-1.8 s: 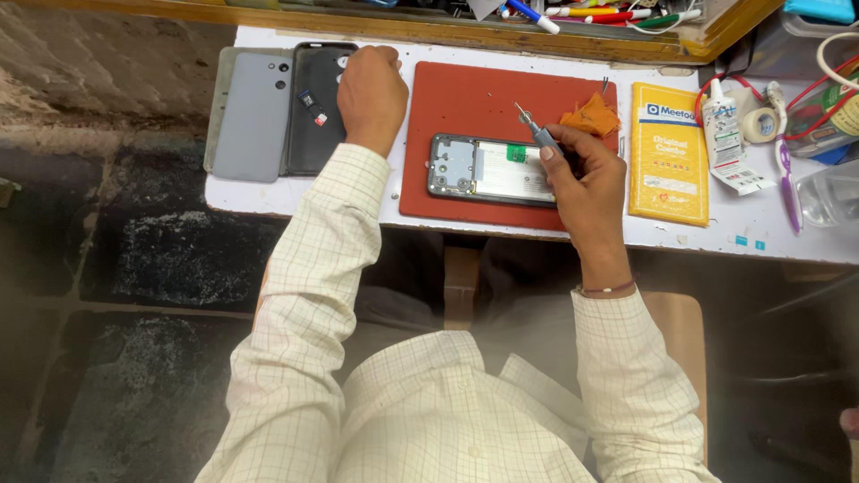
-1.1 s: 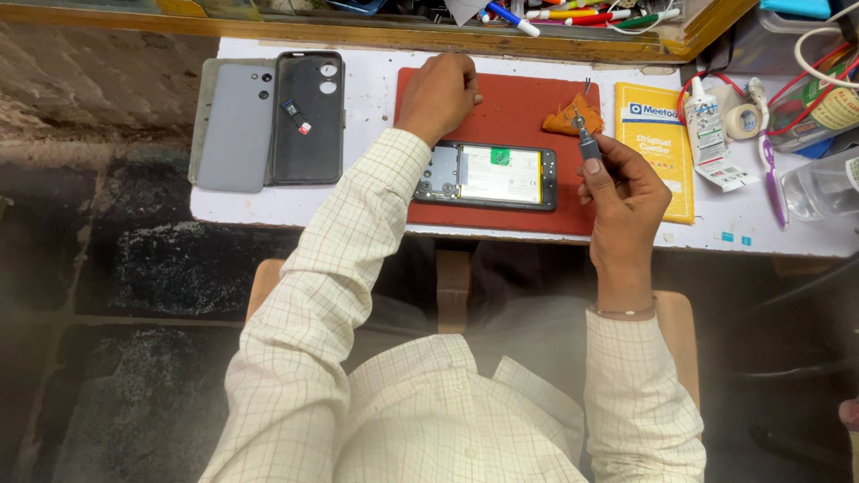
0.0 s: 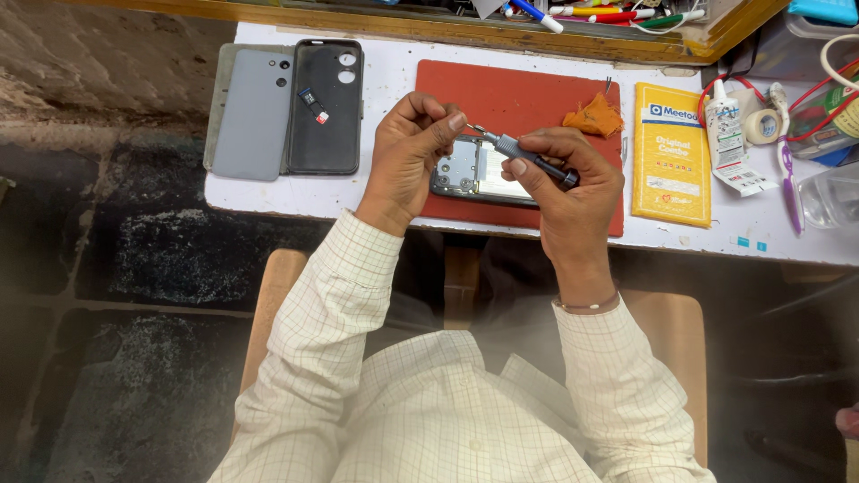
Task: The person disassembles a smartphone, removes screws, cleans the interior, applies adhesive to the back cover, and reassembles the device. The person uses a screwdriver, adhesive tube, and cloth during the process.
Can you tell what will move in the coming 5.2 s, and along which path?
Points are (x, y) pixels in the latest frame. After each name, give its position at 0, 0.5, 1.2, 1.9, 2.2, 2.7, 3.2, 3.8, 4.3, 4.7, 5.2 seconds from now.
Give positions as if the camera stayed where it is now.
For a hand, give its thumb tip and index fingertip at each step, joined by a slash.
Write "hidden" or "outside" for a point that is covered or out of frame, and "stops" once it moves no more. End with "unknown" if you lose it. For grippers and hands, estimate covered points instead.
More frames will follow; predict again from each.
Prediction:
grey precision screwdriver: (526, 156) (530, 143) (478, 100) (463, 100) (479, 106) (488, 134) (483, 135) (501, 121) (486, 106) (482, 105) (469, 102)
left hand: (457, 117)/(439, 114) (451, 121)/(436, 118) (412, 147)/(409, 139) (418, 148)/(418, 137) (413, 131)/(423, 134) (414, 137)/(424, 140) (418, 143)/(424, 144) (410, 135)/(427, 137) (392, 127)/(404, 119) stops
right hand: (511, 163)/(525, 146) (518, 151)/(549, 125) (468, 114)/(475, 89) (461, 105)/(470, 85) (474, 118)/(496, 96) (484, 148)/(511, 133) (474, 143)/(504, 123) (492, 125)/(521, 103) (471, 118)/(486, 95) (468, 118)/(482, 95) (462, 111)/(469, 90)

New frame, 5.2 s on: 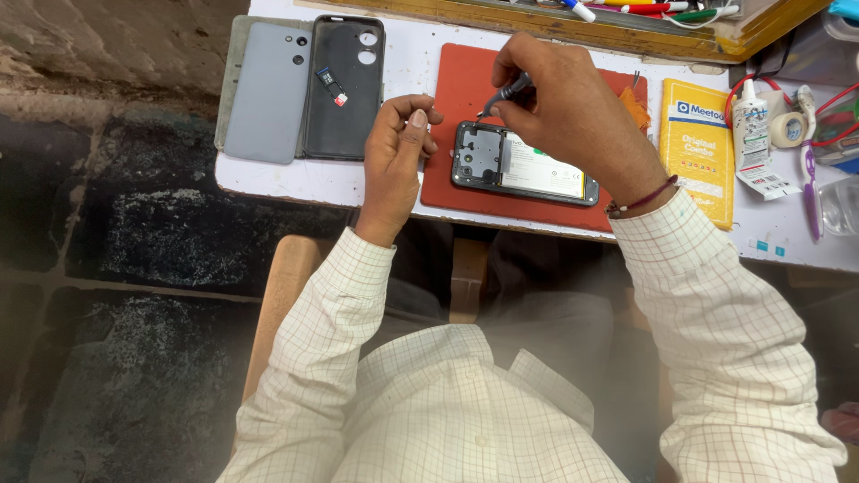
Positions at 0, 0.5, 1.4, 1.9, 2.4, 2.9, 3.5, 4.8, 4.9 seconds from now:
grey precision screwdriver: (507, 93) (500, 92) (495, 93) (486, 95) (483, 93) (483, 88) (487, 90) (560, 270) (554, 274)
left hand: (422, 116)/(432, 105) (420, 115)/(430, 104) (420, 115)/(430, 104) (425, 118)/(430, 103) (427, 121)/(431, 104) (424, 141)/(436, 108) (416, 48)/(416, 39) (489, 252)/(475, 237) (480, 249)/(467, 236)
right hand: (499, 101)/(508, 80) (489, 101)/(498, 80) (479, 93)/(496, 74) (472, 66)/(482, 55) (467, 73)/(476, 53) (468, 84)/(473, 49) (477, 84)/(488, 66) (559, 280)/(582, 263) (553, 282)/(576, 265)

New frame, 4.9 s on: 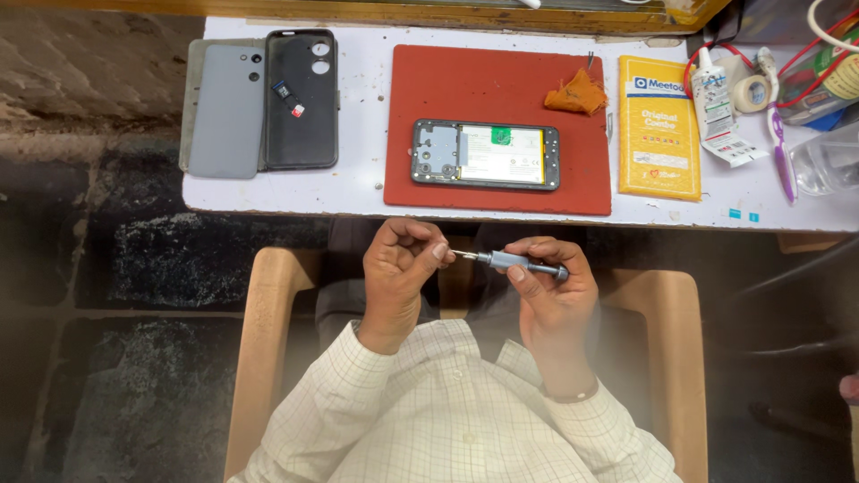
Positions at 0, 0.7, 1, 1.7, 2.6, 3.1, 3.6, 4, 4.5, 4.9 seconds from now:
grey precision screwdriver: (515, 263) (500, 260) (502, 249) (501, 237) (502, 236) (499, 234) (505, 227) (524, 165) (522, 151) (509, 122)
left hand: (441, 245)/(427, 234) (434, 244)/(416, 235) (433, 227)/(417, 216) (435, 211)/(415, 196) (432, 208)/(413, 192) (434, 207)/(415, 195) (438, 202)/(416, 190) (450, 141)/(430, 127) (443, 131)/(426, 109) (373, 139)/(358, 130)
right hand: (515, 271)/(536, 253) (498, 271)/(520, 256) (497, 262)/(522, 248) (491, 251)/(517, 242) (492, 249)/(518, 243) (488, 246)/(509, 243) (496, 238)/(522, 231) (512, 172)/(543, 158) (510, 160)/(546, 143) (499, 136)/(531, 102)

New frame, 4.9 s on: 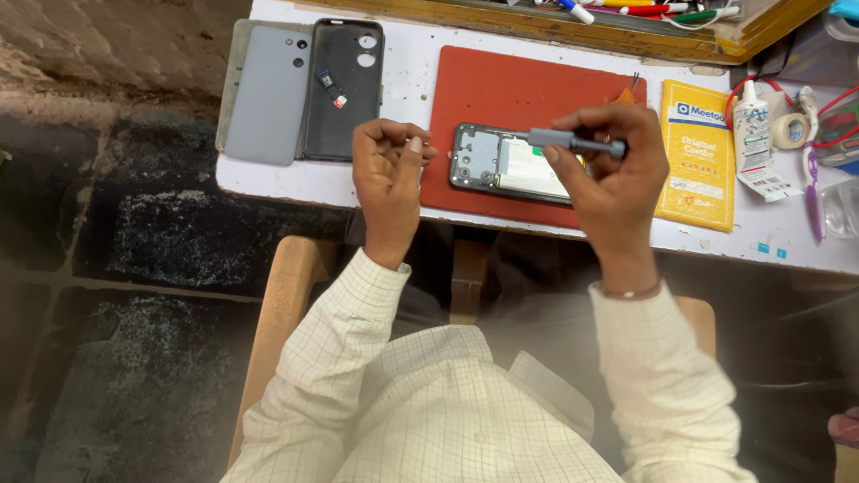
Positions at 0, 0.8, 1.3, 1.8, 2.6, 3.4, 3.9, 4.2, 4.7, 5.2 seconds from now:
grey precision screwdriver: (564, 140) (498, 116) (493, 115) (533, 124) (537, 132) (533, 136) (538, 127) (524, 121) (503, 121) (486, 117)
left hand: (419, 141)/(405, 130) (403, 148)/(391, 131) (402, 149)/(393, 130) (444, 139)/(454, 128) (463, 141)/(465, 138) (474, 152)/(470, 150) (463, 142)/(466, 135) (420, 123)/(426, 109) (413, 125)/(414, 109) (413, 126)/(413, 108)
right hand: (551, 152)/(590, 122) (478, 134)/(489, 98) (475, 136)/(481, 98) (535, 121)/(553, 97) (533, 134)/(561, 104) (527, 154)/(542, 120) (527, 138)/(550, 102) (507, 132)/(525, 97) (485, 134)/(497, 102) (466, 133)/(477, 101)

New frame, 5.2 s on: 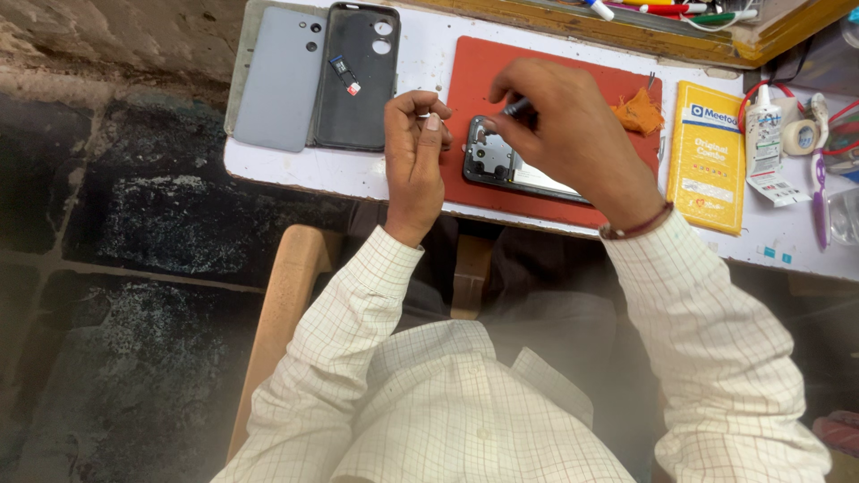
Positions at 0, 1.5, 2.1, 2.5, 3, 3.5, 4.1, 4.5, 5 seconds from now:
grey precision screwdriver: (510, 111) (488, 107) (497, 106) (493, 100) (489, 105) (498, 108) (685, 167) (780, 180) (750, 186)
left hand: (433, 119)/(433, 101) (431, 127)/(430, 98) (431, 133)/(430, 98) (430, 132)/(427, 98) (431, 134)/(429, 99) (441, 139)/(460, 120) (451, 157)/(469, 139) (450, 158)/(472, 129) (487, 186)/(478, 117)
right hand: (488, 127)/(501, 95) (476, 121)/(467, 77) (478, 114)/(481, 76) (479, 113)/(479, 73) (472, 115)/(474, 75) (480, 103)/(492, 77) (688, 156)/(704, 146) (779, 181)/(796, 177) (746, 202)/(755, 192)

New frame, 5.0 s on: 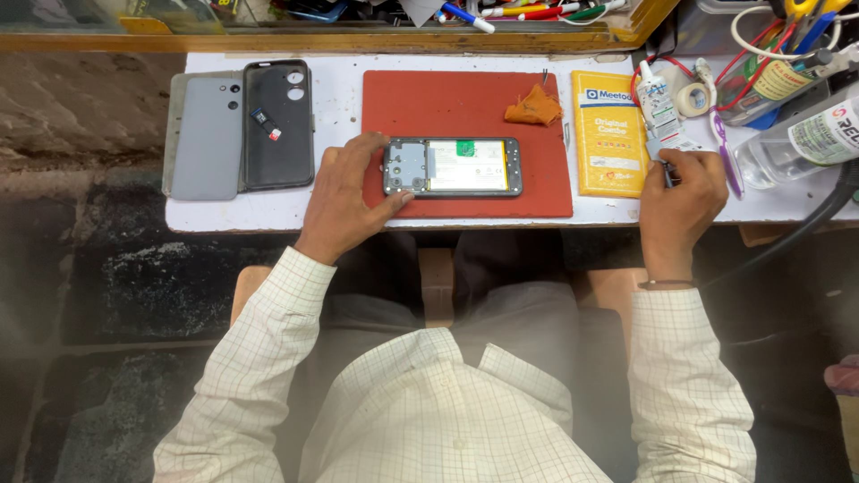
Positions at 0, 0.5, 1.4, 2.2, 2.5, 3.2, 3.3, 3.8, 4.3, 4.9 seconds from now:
orange cloth: (534, 107) (534, 107) (534, 107) (397, 153) (403, 154) (515, 184) (516, 200) (504, 150) (374, 171) (499, 192)
left hand: (406, 200)/(381, 139) (407, 209)/(385, 131) (411, 206)/(379, 132) (402, 215)/(373, 114) (402, 215)/(369, 111) (404, 214)/(366, 113) (403, 214)/(367, 112) (403, 214)/(366, 110) (397, 212)/(367, 104) (368, 189)/(372, 125)
right hand: (657, 169)/(661, 159) (603, 179)/(614, 164) (497, 204)/(500, 177) (412, 152)/(402, 151) (413, 151)/(406, 151) (526, 186)/(515, 178) (529, 206)/(516, 196) (507, 152)/(498, 146) (388, 163)/(380, 167) (509, 206)/(485, 190)

